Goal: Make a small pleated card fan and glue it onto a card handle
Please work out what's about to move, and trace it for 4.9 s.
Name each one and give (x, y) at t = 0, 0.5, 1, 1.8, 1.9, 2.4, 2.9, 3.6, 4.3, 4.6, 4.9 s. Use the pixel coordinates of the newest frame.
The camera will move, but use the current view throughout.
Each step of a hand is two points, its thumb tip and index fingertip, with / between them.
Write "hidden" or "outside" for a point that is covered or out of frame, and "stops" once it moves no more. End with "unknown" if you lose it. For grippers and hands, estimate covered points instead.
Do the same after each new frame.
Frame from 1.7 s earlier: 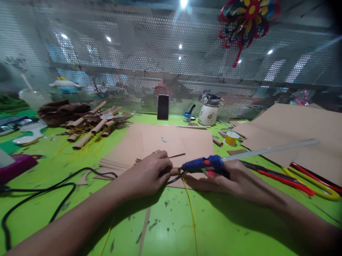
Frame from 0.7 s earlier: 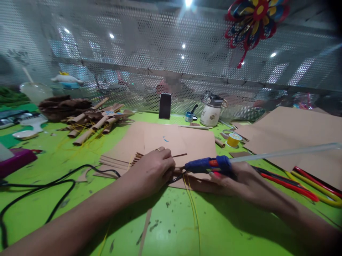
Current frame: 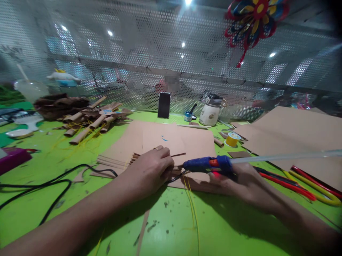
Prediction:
right hand: (211, 176)/(211, 184) (213, 176)/(217, 186) (212, 176)/(214, 185) (213, 177)/(212, 184) (213, 176)/(214, 184) (212, 175)/(209, 181) (214, 178)/(214, 183) (212, 178)/(211, 184) (213, 178)/(217, 186) (211, 178)/(207, 181) (211, 175)/(200, 174)

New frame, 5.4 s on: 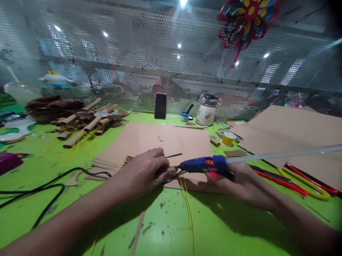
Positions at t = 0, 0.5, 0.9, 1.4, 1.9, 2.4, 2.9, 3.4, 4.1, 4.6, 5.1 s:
right hand: (208, 173)/(206, 181) (207, 175)/(203, 182) (205, 177)/(205, 183) (207, 176)/(204, 182) (205, 176)/(203, 183) (207, 179)/(208, 186) (206, 178)/(212, 188) (204, 177)/(198, 179) (207, 178)/(210, 186) (208, 176)/(214, 185) (207, 178)/(208, 186)

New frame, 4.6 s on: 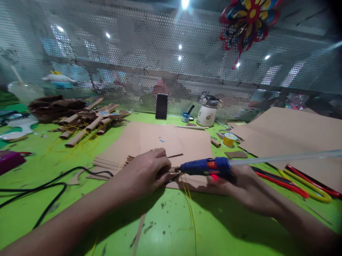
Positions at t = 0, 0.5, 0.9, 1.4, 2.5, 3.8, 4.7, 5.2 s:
blue hot glue gun: (208, 166) (208, 168) (208, 166) (207, 168) (217, 154) (214, 168) (217, 168) (217, 171)
pleated card fan with yellow string: (173, 171) (173, 171) (173, 172) (173, 171) (170, 167) (175, 176) (173, 178) (174, 180)
left hand: (173, 171)/(165, 177) (172, 172)/(164, 177) (174, 171)/(165, 178) (172, 171)/(164, 177) (175, 166)/(167, 173) (173, 177)/(165, 184) (172, 174)/(161, 181) (169, 177)/(162, 183)
right hand: (209, 177)/(216, 186) (208, 178)/(210, 186) (209, 177)/(210, 184) (208, 178)/(208, 186) (216, 163)/(219, 176) (214, 178)/(216, 187) (217, 177)/(216, 183) (220, 180)/(218, 186)

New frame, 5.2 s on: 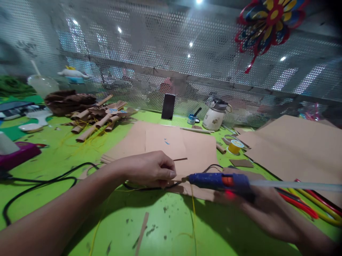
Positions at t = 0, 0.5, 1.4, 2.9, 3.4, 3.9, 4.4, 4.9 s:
right hand: (225, 191)/(222, 197) (221, 191)/(216, 191) (221, 191)/(217, 194) (221, 193)/(214, 191) (220, 192)/(211, 196) (223, 191)/(215, 196) (221, 190)/(218, 198) (223, 192)/(217, 201)

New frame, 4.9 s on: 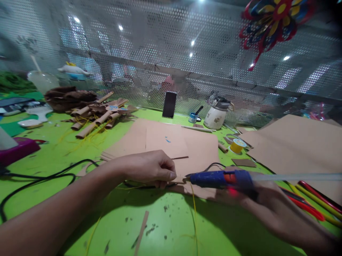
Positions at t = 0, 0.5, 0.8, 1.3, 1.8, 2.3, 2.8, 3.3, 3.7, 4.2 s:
blue hot glue gun: (224, 180) (223, 181) (224, 179) (223, 182) (225, 178) (224, 175) (218, 181) (217, 188) (215, 192) (214, 192)
pleated card fan with yellow string: (178, 184) (178, 185) (178, 184) (178, 184) (178, 184) (180, 186) (181, 204) (181, 212) (181, 214) (180, 215)
left hand: (176, 182)/(167, 185) (176, 183)/(168, 186) (177, 184)/(167, 185) (176, 183)/(167, 186) (178, 182)/(168, 185) (180, 184)/(171, 188) (180, 203)/(177, 208) (178, 210)/(176, 216) (179, 215)/(176, 220) (177, 213)/(174, 220)
right hand: (227, 191)/(220, 200) (225, 194)/(218, 201) (225, 191)/(219, 200) (226, 193)/(214, 197) (224, 191)/(223, 203) (226, 183)/(221, 194) (224, 187)/(226, 204) (225, 192)/(227, 204) (223, 198)/(231, 210) (221, 198)/(227, 208)

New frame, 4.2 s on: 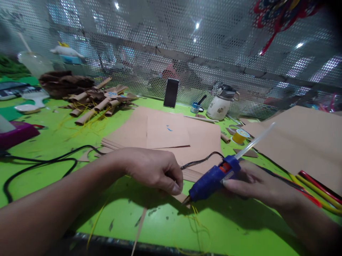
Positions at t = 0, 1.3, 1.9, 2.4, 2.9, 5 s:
blue hot glue gun: (215, 178) (250, 126) (235, 115) (185, 108) (143, 102) (153, 103)
pleated card fan with yellow string: (181, 198) (174, 130) (180, 130) (194, 233) hidden (177, 158)
left hand: (178, 197)/(175, 203) (175, 133)/(168, 139) (175, 132)/(176, 135) (186, 237)/(195, 223) (167, 239)/(178, 224) (175, 158)/(170, 161)
right hand: (223, 184)/(228, 193) (229, 129)/(229, 130) (225, 120)/(228, 115) unknown

